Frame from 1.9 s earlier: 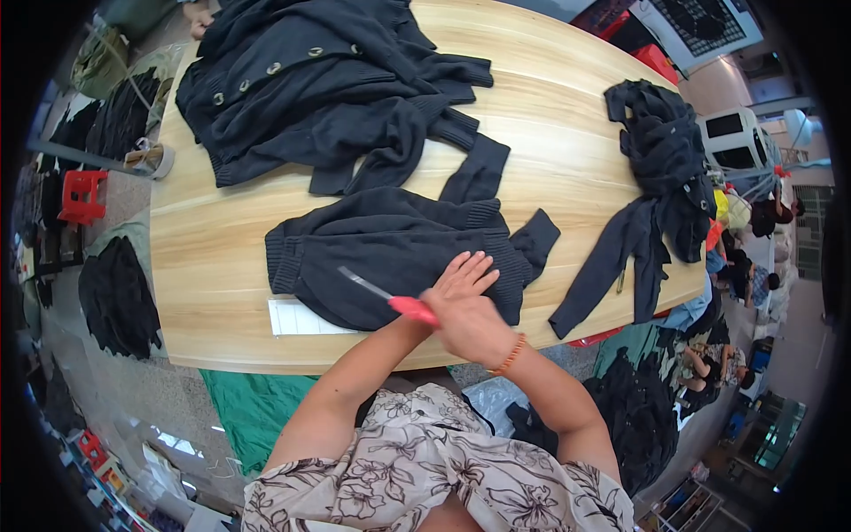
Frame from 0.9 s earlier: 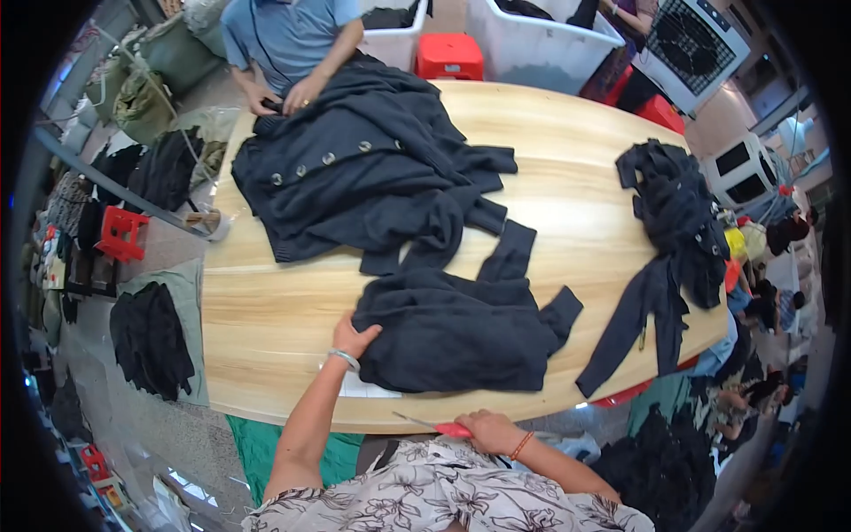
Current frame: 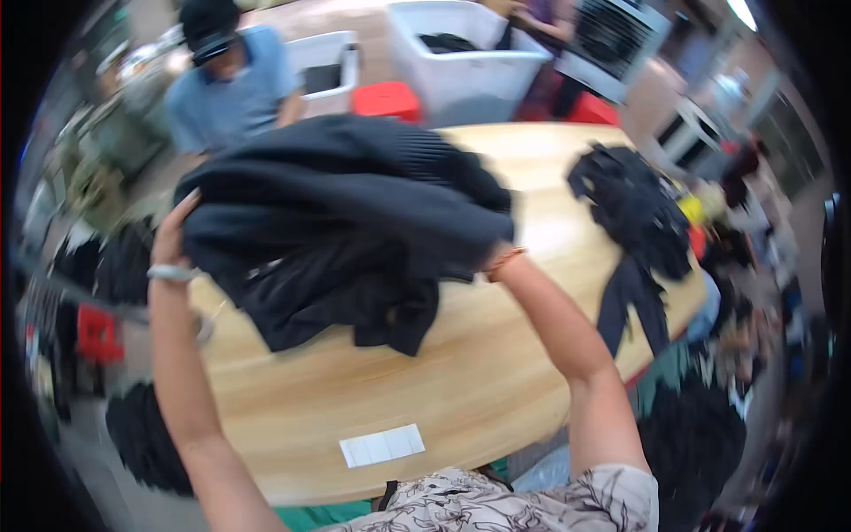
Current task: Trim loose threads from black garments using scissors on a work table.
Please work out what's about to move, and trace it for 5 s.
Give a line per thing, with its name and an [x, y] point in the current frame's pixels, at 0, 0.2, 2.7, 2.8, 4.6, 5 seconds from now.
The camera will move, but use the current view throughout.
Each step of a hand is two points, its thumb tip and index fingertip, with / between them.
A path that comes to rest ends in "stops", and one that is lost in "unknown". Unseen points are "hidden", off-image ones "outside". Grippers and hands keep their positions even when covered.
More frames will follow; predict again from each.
black knit cardigan: [346, 193] [492, 240] stops
red air blow gun: [460, 353] [457, 322] [625, 371] stops
small thread snips: [619, 321] [619, 321] [619, 321] [619, 321] [661, 291] [610, 312]
black knit cardigan with buttons: hidden hidden [707, 229] [707, 229] [618, 191] [617, 277]
left hand: [195, 203]/[209, 200] [166, 277]/[159, 270] [710, 451]/[696, 465] [710, 452]/[696, 467] [662, 164]/[654, 138] [609, 338]/[611, 289]
right hand: [435, 250]/[430, 238] [454, 339]/[467, 338] [604, 403]/[606, 398] [602, 402]/[604, 397] [658, 280]/[658, 273] [618, 316]/[624, 299]

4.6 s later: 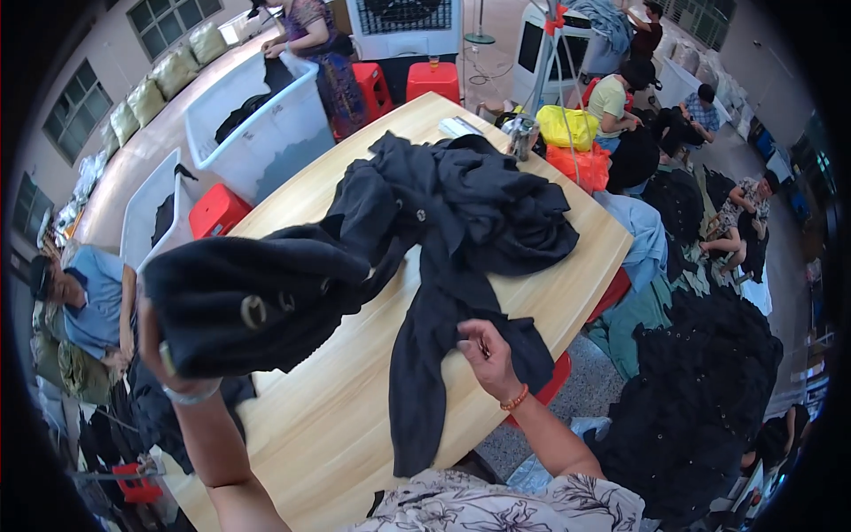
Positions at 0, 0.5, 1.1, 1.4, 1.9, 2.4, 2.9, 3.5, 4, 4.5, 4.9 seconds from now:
small thread snips: [483, 348] [295, 470] hidden hidden hidden [330, 502] [311, 496] [319, 499] [324, 492] [323, 491] [336, 495]
black knit cardigan with buttons: [299, 273] [299, 411] [326, 431] [336, 441] [325, 437] [313, 435] [305, 435] [312, 433] stops
left hand: [164, 325]/[161, 278] [285, 486]/[245, 450] [240, 463]/[244, 459] [388, 470]/[417, 474] [284, 473]/[295, 473] [305, 481]/[322, 482] [311, 482]/[325, 481] [320, 478]/[330, 474] stops
right hand: [459, 343]/[462, 328] [299, 461]/[292, 446] [463, 406]/[449, 398] [421, 453]/[402, 440] [503, 395]/[488, 378] [344, 498]/[330, 474] [362, 492]/[349, 460] [354, 496]/[339, 472] [363, 486]/[348, 468] [357, 487]/[341, 468] [354, 490]/[335, 461]

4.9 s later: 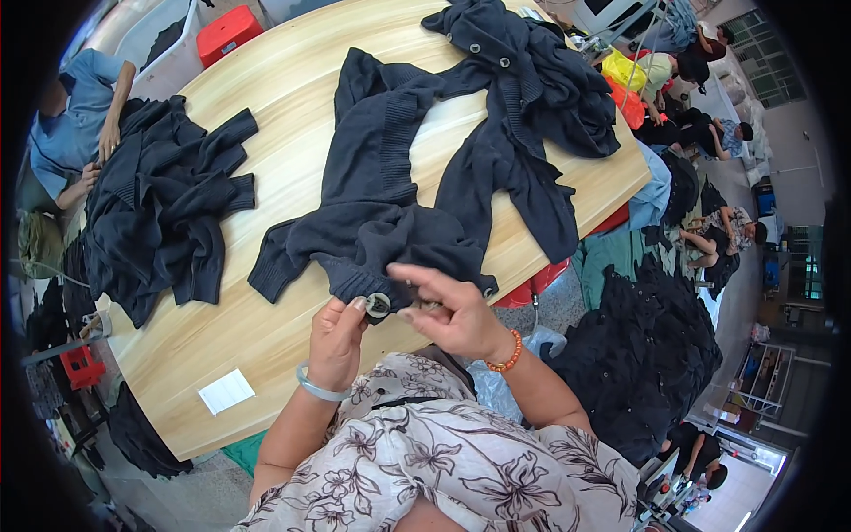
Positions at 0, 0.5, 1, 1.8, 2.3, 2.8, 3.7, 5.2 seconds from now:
small thread snips: [425, 306] [397, 307] [402, 316] [372, 324] [395, 315] [395, 326] [380, 328] [446, 284]
black knit cardigan with buttons: [372, 219] [367, 221] [371, 225] [398, 220] [377, 225] stops
left hand: [355, 297]/[371, 295] [357, 299]/[367, 293] [364, 301]/[375, 300] [348, 297]/[357, 307] [355, 320]/[363, 297] [349, 323]/[358, 282] [350, 320]/[360, 282] [362, 301]/[366, 279]
right hand: [409, 317]/[397, 268] [387, 319]/[374, 286] [391, 327]/[379, 301] [383, 324]/[370, 316] [395, 321]/[388, 307] [410, 338]/[403, 296] [397, 343]/[387, 309] [422, 288]/[425, 288]

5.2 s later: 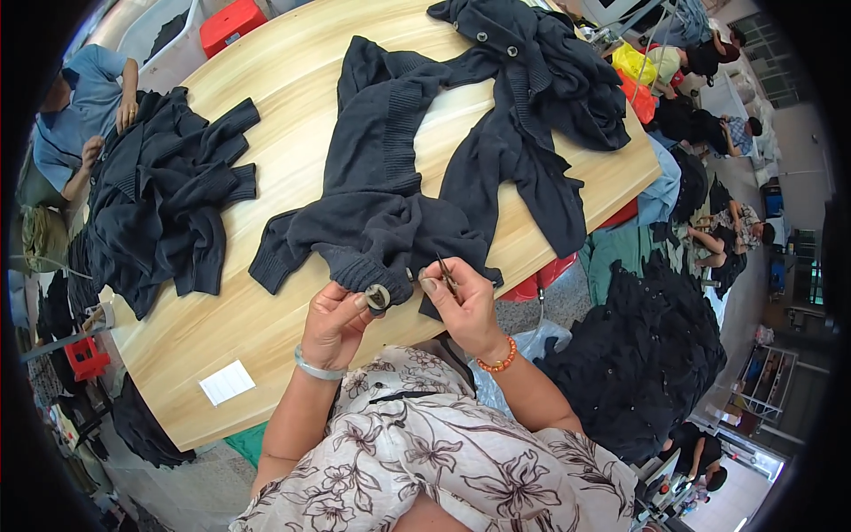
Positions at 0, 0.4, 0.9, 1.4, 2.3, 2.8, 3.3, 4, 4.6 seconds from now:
small thread snips: [448, 278] [408, 305] [424, 284] [460, 260] [434, 280] [417, 294] [410, 302] [407, 299] [400, 293]
black knit cardigan with buttons: [375, 213] [371, 212] [369, 212] [370, 212] [374, 215] [383, 212] [380, 212] [383, 210] [391, 206]
left hand: [361, 295]/[366, 272] [389, 289]/[386, 277] [404, 298]/[398, 300] [390, 294]/[383, 285] [351, 288]/[365, 278] [367, 291]/[383, 286] [358, 291]/[376, 281] stops
right hand: [423, 282]/[426, 281] [422, 304]/[402, 265] [427, 286]/[420, 269] [437, 266]/[437, 272] [404, 289]/[402, 256] [402, 308]/[401, 274] [419, 314]/[415, 277] [418, 310]/[411, 279] [412, 305]/[406, 279]

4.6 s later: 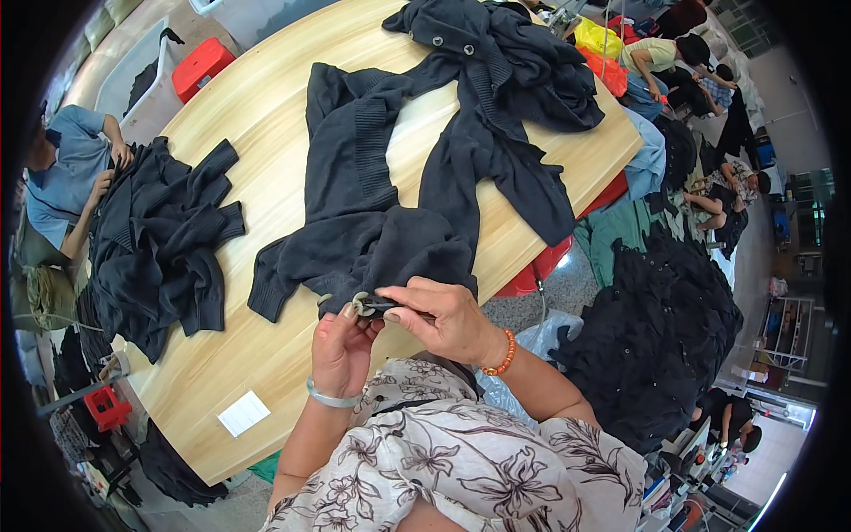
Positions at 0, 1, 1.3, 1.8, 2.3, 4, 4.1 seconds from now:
small thread snips: [382, 306] [378, 305] [426, 307] [407, 304] [408, 298] [428, 310] [426, 311]
left hand: [345, 305]/[362, 302] [344, 309]/[357, 299] [342, 306]/[357, 295] [343, 307]/[359, 299] [370, 306]/[370, 290] [346, 308]/[369, 287] [345, 307]/[368, 286]
right hand: [395, 316]/[386, 292] [395, 313]/[379, 289] [399, 306]/[390, 283] [387, 314]/[386, 284] [390, 303]/[388, 280] [408, 324]/[400, 283] [412, 322]/[401, 282]

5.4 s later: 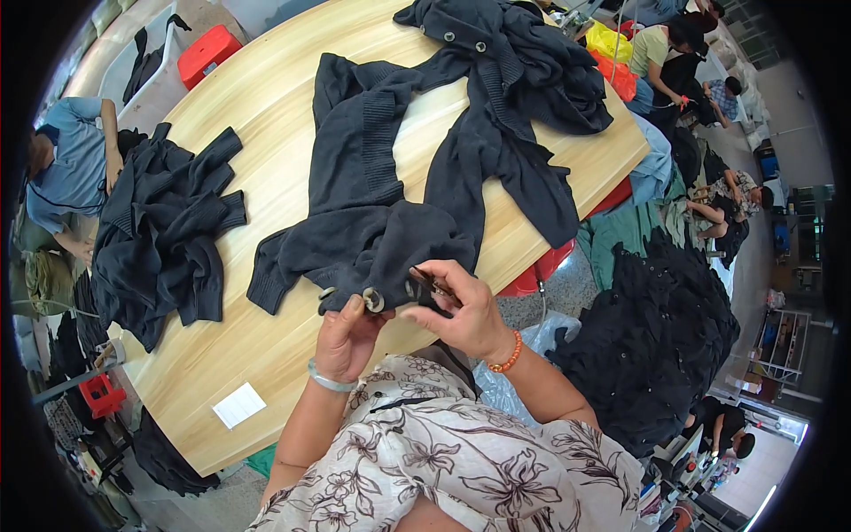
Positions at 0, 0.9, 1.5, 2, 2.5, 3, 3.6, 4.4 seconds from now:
small thread snips: [432, 287] [453, 282] [428, 272] [402, 317] [443, 288] [432, 305] [415, 302] [425, 326]
left hand: [355, 297]/[370, 282] [380, 311]/[383, 291] [361, 306]/[386, 305] [349, 305]/[371, 294] [346, 302]/[371, 288] [320, 300]/[340, 289] [350, 302]/[367, 295] [361, 303]/[381, 303]
right hand: [410, 310]/[415, 268] [417, 286]/[421, 273] [401, 279]/[398, 284] [400, 316]/[388, 294] [417, 288]/[420, 284] [406, 311]/[408, 277] [395, 310]/[387, 300] [416, 331]/[418, 293]

